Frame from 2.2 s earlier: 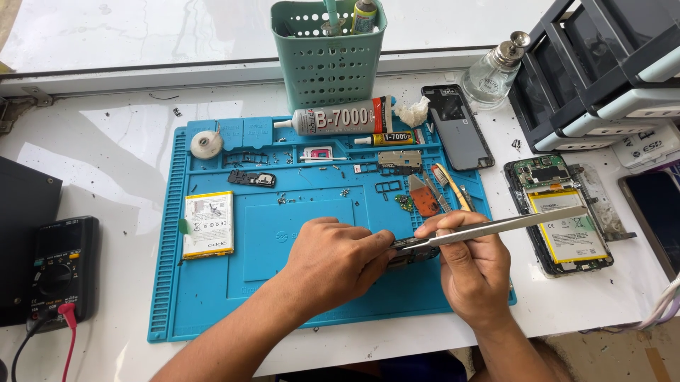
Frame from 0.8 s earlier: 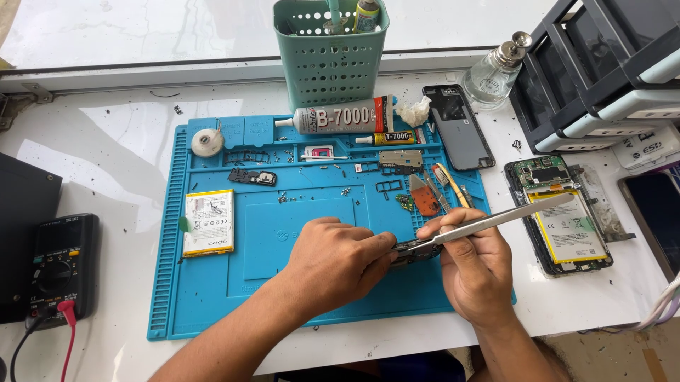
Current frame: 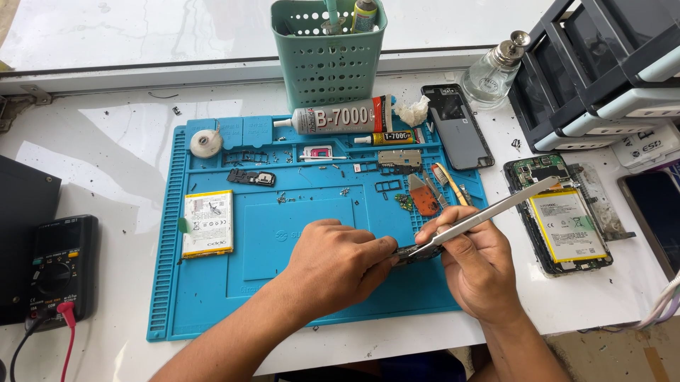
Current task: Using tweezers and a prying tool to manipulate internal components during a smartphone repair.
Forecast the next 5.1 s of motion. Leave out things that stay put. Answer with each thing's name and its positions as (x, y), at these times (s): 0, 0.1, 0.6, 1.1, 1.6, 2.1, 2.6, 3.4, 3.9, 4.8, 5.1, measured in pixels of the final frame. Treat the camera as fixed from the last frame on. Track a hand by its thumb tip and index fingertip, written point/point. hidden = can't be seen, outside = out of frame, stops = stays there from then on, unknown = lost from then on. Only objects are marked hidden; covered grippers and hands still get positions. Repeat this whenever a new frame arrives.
left hand: (392, 255)/(381, 260) (392, 254)/(382, 259) (392, 252)/(380, 256) (392, 254)/(380, 260) (392, 252)/(382, 258) (392, 252)/(380, 256) (391, 250)/(381, 254) (392, 252)/(381, 255) (392, 244)/(390, 237) (399, 252)/(391, 252) (396, 249)/(385, 254)

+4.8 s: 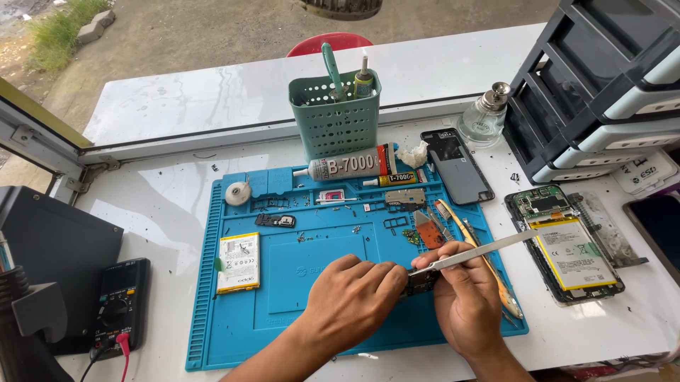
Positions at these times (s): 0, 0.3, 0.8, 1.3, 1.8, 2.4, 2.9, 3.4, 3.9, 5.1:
metal tweezers: (475, 253) (474, 253) (475, 252) (477, 252) (479, 254) (524, 268) (519, 272) (521, 281) (506, 281) (495, 272)
opened smartphone frame with copper foil: (404, 285) (403, 286) (403, 285) (393, 290) (399, 290) (373, 265) (385, 282) (393, 292) (395, 296) (398, 298)
left hand: (402, 281)/(395, 281) (400, 278)/(391, 283) (403, 287)/(389, 289) (416, 330)/(406, 272) (402, 284)/(406, 265) (369, 235)/(386, 230) (388, 253)/(408, 252) (396, 260)/(416, 267) (399, 264)/(419, 269) (403, 266)/(423, 270)
right hand: (447, 262)/(437, 254) (448, 263)/(439, 254) (448, 261)/(439, 254) (450, 261)/(440, 253) (464, 258)/(452, 251) (487, 281)/(479, 269) (481, 283)/(472, 274) (480, 285)/(468, 279) (461, 291)/(451, 282) (457, 286)/(446, 279)

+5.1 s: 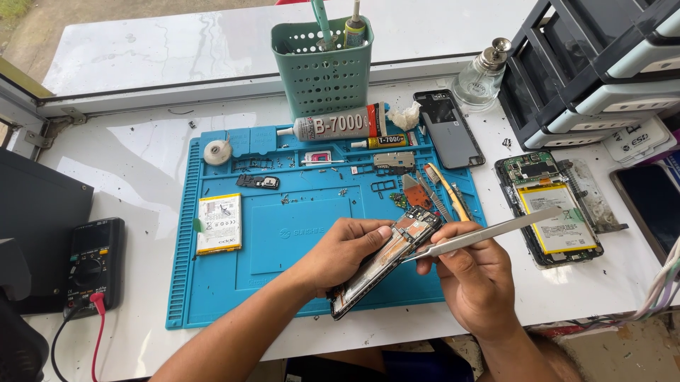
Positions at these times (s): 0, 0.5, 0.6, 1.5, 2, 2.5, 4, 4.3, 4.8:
metal tweezers: (483, 235) (480, 236) (481, 235) (496, 249) (460, 243) (456, 242) (449, 218) (451, 227) (444, 234)
opened smartphone frame with copper foil: (384, 261) (383, 262) (384, 262) (387, 263) (392, 248) (393, 239) (396, 241) (392, 240) (390, 243)
left hand: (390, 229)/(410, 234) (390, 229)/(410, 235) (389, 229)/(409, 236) (390, 228)/(409, 234) (380, 218)/(394, 208) (372, 217)/(381, 200) (373, 224)/(380, 207) (370, 219)/(379, 205) (369, 218)/(380, 205)
right hand: (444, 248)/(433, 241) (442, 248)/(431, 241) (445, 248)/(434, 240) (474, 291)/(481, 268) (422, 259)/(423, 246) (425, 249)/(421, 250) (436, 237)/(428, 246) (432, 245)/(425, 239) (422, 248)/(423, 245)

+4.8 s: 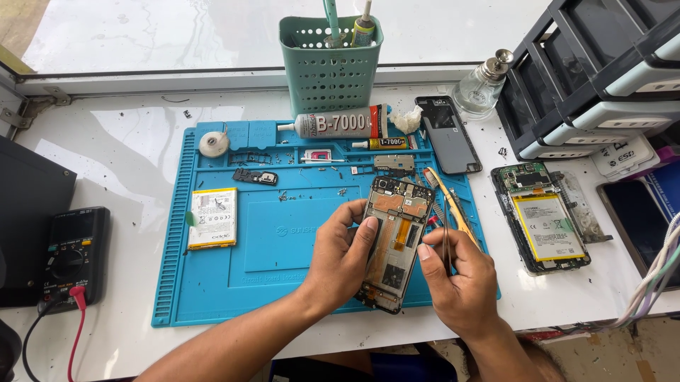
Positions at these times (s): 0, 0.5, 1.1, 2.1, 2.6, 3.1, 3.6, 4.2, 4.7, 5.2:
right hand: (424, 251)/(424, 248) (430, 249)/(429, 238) (428, 245)/(427, 239) (427, 250)/(432, 244) (430, 254)/(431, 246) (439, 249)/(430, 241) (430, 248)/(431, 237) stops

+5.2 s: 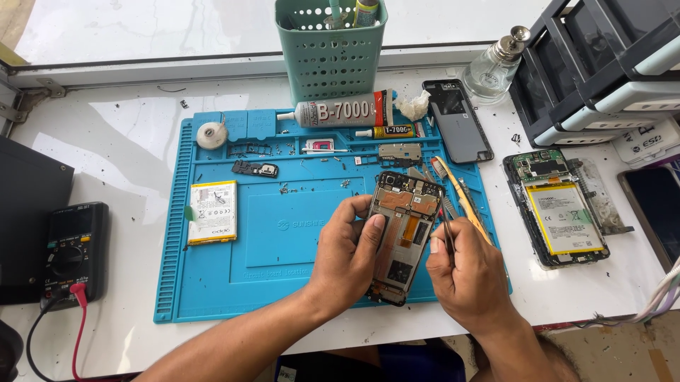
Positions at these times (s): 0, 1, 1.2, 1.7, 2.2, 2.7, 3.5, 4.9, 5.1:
metal tweezers: (448, 236) (478, 240) (486, 245) (488, 251) (495, 254) (498, 254) (439, 269) (514, 250) (523, 251)
opened smartphone frame with copper foil: (402, 238) (394, 240) (395, 248) (396, 255) (398, 263) (396, 260) (386, 211) (431, 260) (429, 258)
left hand: (381, 218)/(385, 203) (375, 210)/(386, 198) (381, 214)/(396, 206) (387, 219)/(402, 221) (394, 227)/(407, 230) (393, 224)/(405, 231) (361, 201)/(367, 188) (412, 263)/(417, 250) (411, 259)/(408, 244)
right hand: (439, 243)/(441, 245) (459, 247)/(451, 250) (469, 253)/(457, 250) (456, 264)/(466, 267) (455, 279)/(462, 266) (477, 257)/(463, 250) (398, 278)/(404, 255) (487, 270)/(481, 259) (495, 266)/(494, 261)

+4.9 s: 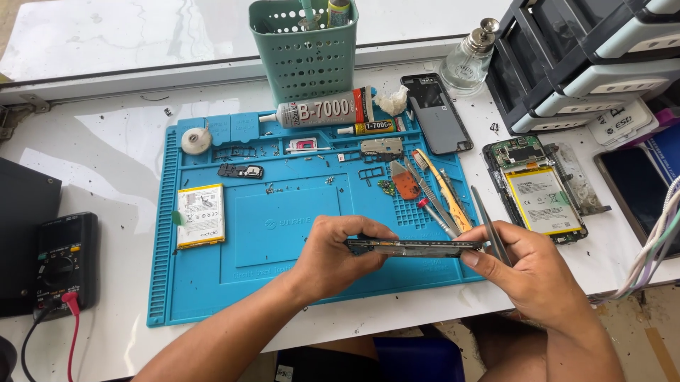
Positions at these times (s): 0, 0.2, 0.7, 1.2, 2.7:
opened smartphone frame with copper foil: (412, 248) (411, 246) (400, 239) (398, 237) (389, 227)
left hand: (393, 251)/(397, 238) (392, 248)/(389, 233) (383, 228)/(379, 208) (376, 220)/(366, 217) (368, 213)/(361, 210)
right hand: (467, 255)/(462, 244) (474, 250)/(474, 246) (474, 243)/(467, 241) (472, 235)/(465, 230) (460, 229)/(458, 218)

